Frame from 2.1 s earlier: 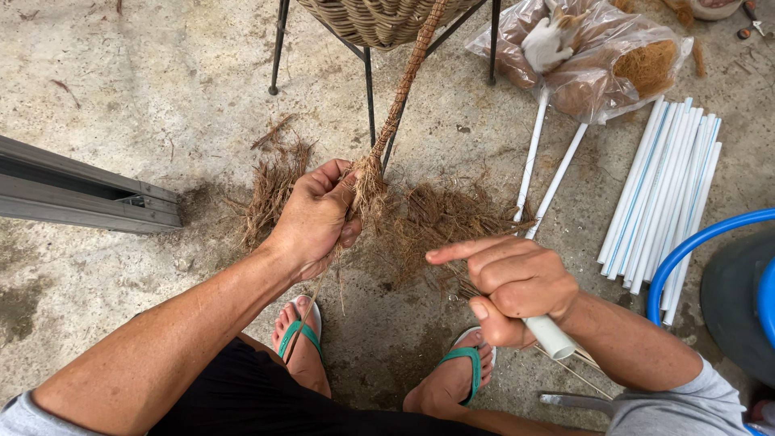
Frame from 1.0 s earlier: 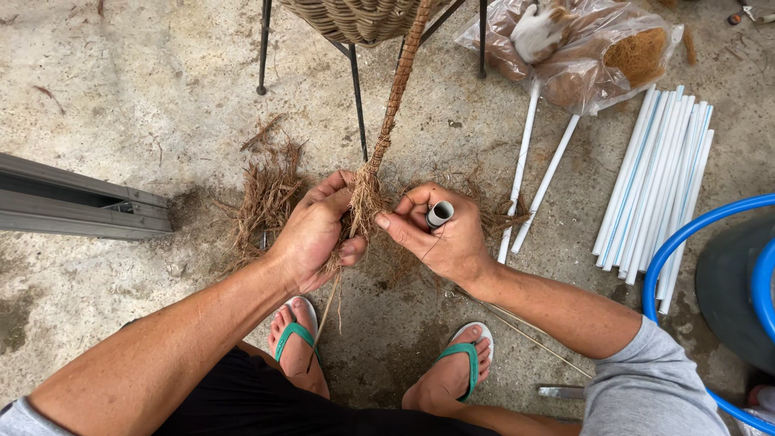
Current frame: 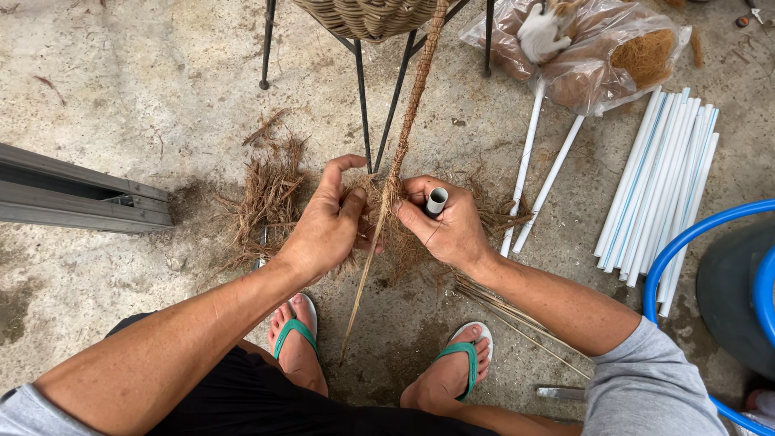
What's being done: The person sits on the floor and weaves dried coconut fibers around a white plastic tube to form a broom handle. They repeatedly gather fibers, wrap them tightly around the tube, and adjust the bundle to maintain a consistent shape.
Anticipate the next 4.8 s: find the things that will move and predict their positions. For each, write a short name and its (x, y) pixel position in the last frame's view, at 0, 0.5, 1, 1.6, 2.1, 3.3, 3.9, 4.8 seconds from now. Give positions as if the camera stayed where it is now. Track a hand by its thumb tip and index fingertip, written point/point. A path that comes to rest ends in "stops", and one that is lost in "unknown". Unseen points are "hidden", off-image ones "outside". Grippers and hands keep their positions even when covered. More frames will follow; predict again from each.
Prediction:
fiber-wrapped stick: (394, 176) (391, 171) (362, 175) (337, 172) (337, 171) (354, 179) stops
short grey plastic tube: (436, 201) (434, 209) (440, 217) (442, 229) (438, 228) (452, 199) (435, 222) (450, 199)
left hand: (362, 196)/(366, 172) (395, 207)/(382, 195) (376, 216)/(382, 211) (363, 212)/(369, 204) (368, 211)/(352, 219) (360, 217)/(369, 219) (384, 236)/(356, 221) (370, 223)/(353, 213)
right hand: (398, 208)/(399, 199) (400, 209)/(402, 201) (401, 228)/(396, 194) (396, 233)/(397, 207) (396, 228)/(403, 215) (420, 215)/(416, 210) (397, 239)/(398, 229) (409, 216)/(402, 218)

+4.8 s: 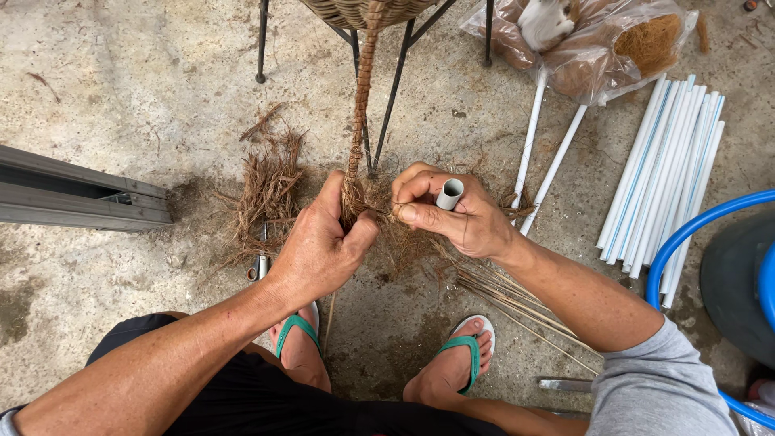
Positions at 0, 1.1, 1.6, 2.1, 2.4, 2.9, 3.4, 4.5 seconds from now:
fiber-wrapped stick: (354, 170) (344, 174) (348, 175) (377, 195) (375, 192) (405, 198) (452, 172) (467, 151)
short grey plastic tube: (449, 194) (459, 183) (446, 193) (469, 178) (463, 179) (443, 185) (506, 149) (495, 162)
left hand: (368, 219)/(350, 210) (369, 217)/(365, 185) (371, 216)/(369, 198) (372, 235)/(371, 230) (374, 237)/(377, 228) (397, 260)/(380, 217) (337, 195)/(362, 181) (325, 197)/(330, 188)
right hand: (408, 212)/(401, 214) (412, 203)/(412, 193) (411, 210)/(412, 201) (423, 196)/(419, 187) (421, 195)/(416, 167) (404, 199)/(396, 192) (464, 160)/(494, 187) (456, 172)/(476, 185)

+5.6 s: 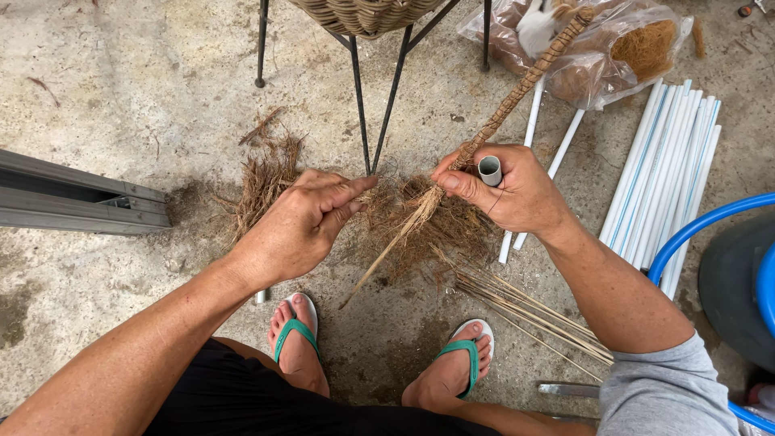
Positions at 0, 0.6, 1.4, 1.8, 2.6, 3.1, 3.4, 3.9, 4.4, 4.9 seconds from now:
fiber-wrapped stick: (463, 160) (459, 166) (442, 186) (439, 180) (432, 171) (432, 171) (433, 172) (432, 172) (430, 172) (425, 187)
short grey plastic tube: (489, 171) (488, 178) (471, 195) (471, 191) (466, 183) (464, 182) (464, 184) (461, 186) (459, 181) (460, 198)
tuft of coconut fibers: (361, 197) (386, 245) (385, 239) (400, 221) (399, 209) stops
left hand: (358, 213)/(377, 184) (391, 245)/(398, 243) (398, 236)/(387, 232) (396, 227)/(396, 224) (390, 221)/(394, 212) (402, 228)/(395, 211) (399, 221)/(395, 209) (402, 223)/(388, 221) (399, 220)/(384, 220) (392, 221)/(382, 222)
right hand: (448, 184)/(472, 198) (446, 192)/(479, 205) (427, 210)/(464, 222) (425, 200)/(458, 217) (421, 185)/(413, 185) (419, 182)/(411, 182) (419, 184)/(414, 192) (418, 188)/(409, 190) (417, 187)/(407, 187) (412, 228)/(400, 190)

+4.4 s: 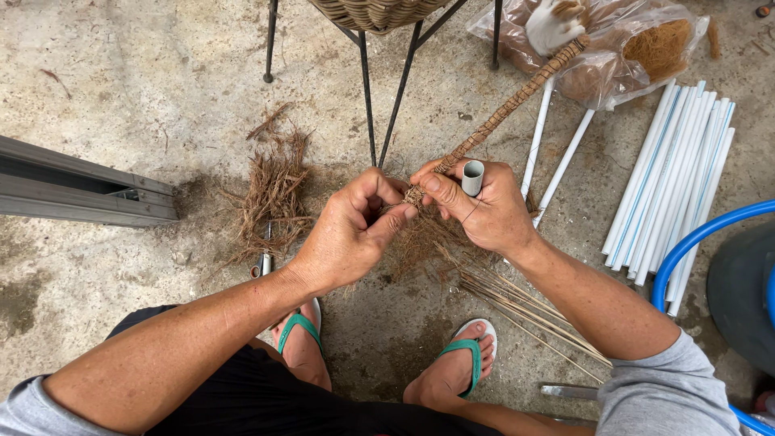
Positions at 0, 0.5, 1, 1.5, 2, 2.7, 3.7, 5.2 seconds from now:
fiber-wrapped stick: (443, 167) (437, 181) (442, 209) (441, 197) (441, 186) (362, 137) (357, 148) (400, 281)
short grey plastic tube: (472, 177) (473, 194) (476, 210) (476, 198) (469, 189) (477, 219) (602, 208) (456, 194)
left hand: (410, 214)/(395, 215) (403, 215)/(393, 216) (411, 227)/(406, 232) (407, 222)/(411, 220) (410, 217)/(404, 217) (343, 167)/(333, 170) (349, 171)/(338, 180) (392, 292)/(400, 282)
right hand: (429, 181)/(419, 182) (423, 223)/(413, 185) (428, 237)/(420, 212) (422, 221)/(421, 203) (419, 208)/(415, 195) (453, 233)/(450, 230) (544, 209)/(536, 202) (427, 194)/(423, 177)

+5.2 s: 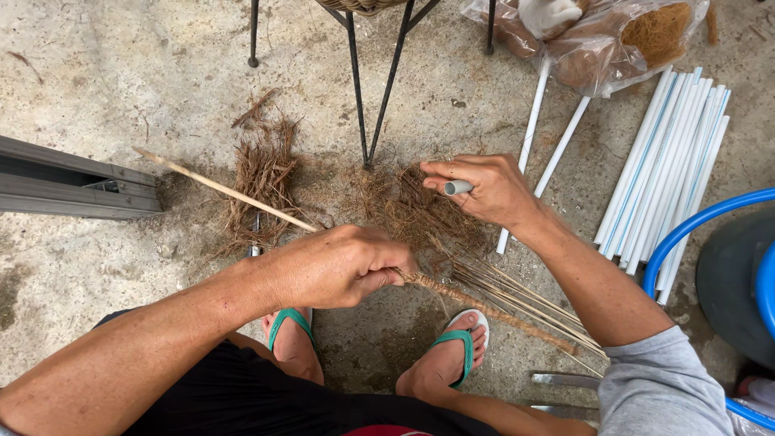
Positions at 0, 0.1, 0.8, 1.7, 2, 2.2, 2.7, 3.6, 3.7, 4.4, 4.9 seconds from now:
fiber-wrapped stick: (406, 276) (417, 264) (273, 208) (375, 204) (267, 225) (283, 230) (282, 234) (271, 232) (287, 237) (374, 222) (283, 236)
short grey plastic tube: (458, 188) (446, 194) (427, 319) (415, 272) (401, 325) (423, 276) (430, 225) (411, 299) (421, 282) (421, 267) (397, 299)
left hand: (398, 286)/(406, 276) (400, 274)/(410, 269) (355, 223)/(365, 228) (359, 218)/(360, 222) (359, 229)/(363, 234) (371, 254)/(377, 254) (363, 256)/(368, 261) (369, 244)/(367, 250) (372, 263)/(372, 267) (379, 234)/(372, 225) (367, 251)/(369, 255)
right hand: (429, 188)/(425, 172) (423, 196)/(418, 192) (402, 293)/(430, 291) (390, 274)/(418, 284) (391, 293)/(409, 290) (395, 265)/(424, 258) (404, 235)/(424, 248) (394, 264)/(431, 273) (393, 268)/(431, 266) (388, 262)/(419, 278) (392, 272)/(406, 272)

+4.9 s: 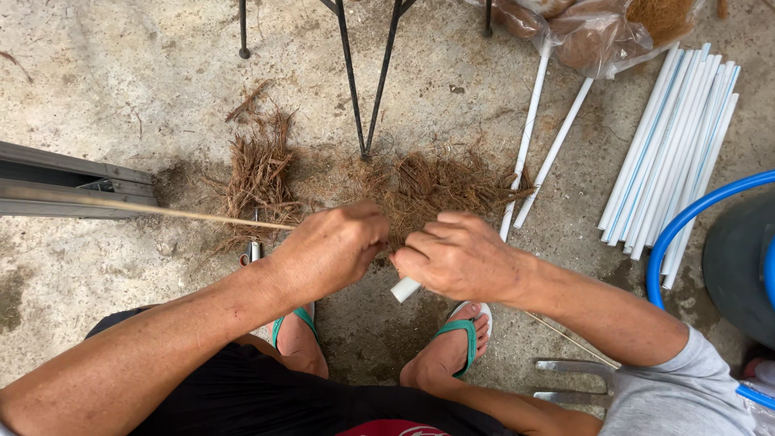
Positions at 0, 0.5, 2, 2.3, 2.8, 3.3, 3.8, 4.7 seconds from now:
fiber-wrapped stick: (288, 228) (380, 242) (282, 215) (312, 221) (391, 191) (302, 172) (328, 166) (311, 160)
short grey plastic tube: (406, 288) (437, 220) (446, 284) (465, 246) (445, 188) (419, 232) (466, 198) (436, 217)
left hand: (374, 241)/(376, 244) (398, 264)/(404, 244) (383, 221)/(390, 221) (399, 248)/(407, 255) (403, 201)/(414, 188) (392, 164)/(393, 168) (413, 209)/(412, 213) (404, 166)/(405, 167)
right hand: (400, 261)/(414, 260) (413, 235)/(424, 244) (438, 247)/(418, 232) (440, 228)/(434, 214) (420, 201)/(417, 210) (415, 206)/(412, 199) (450, 186)/(439, 183) (441, 203)/(428, 183)

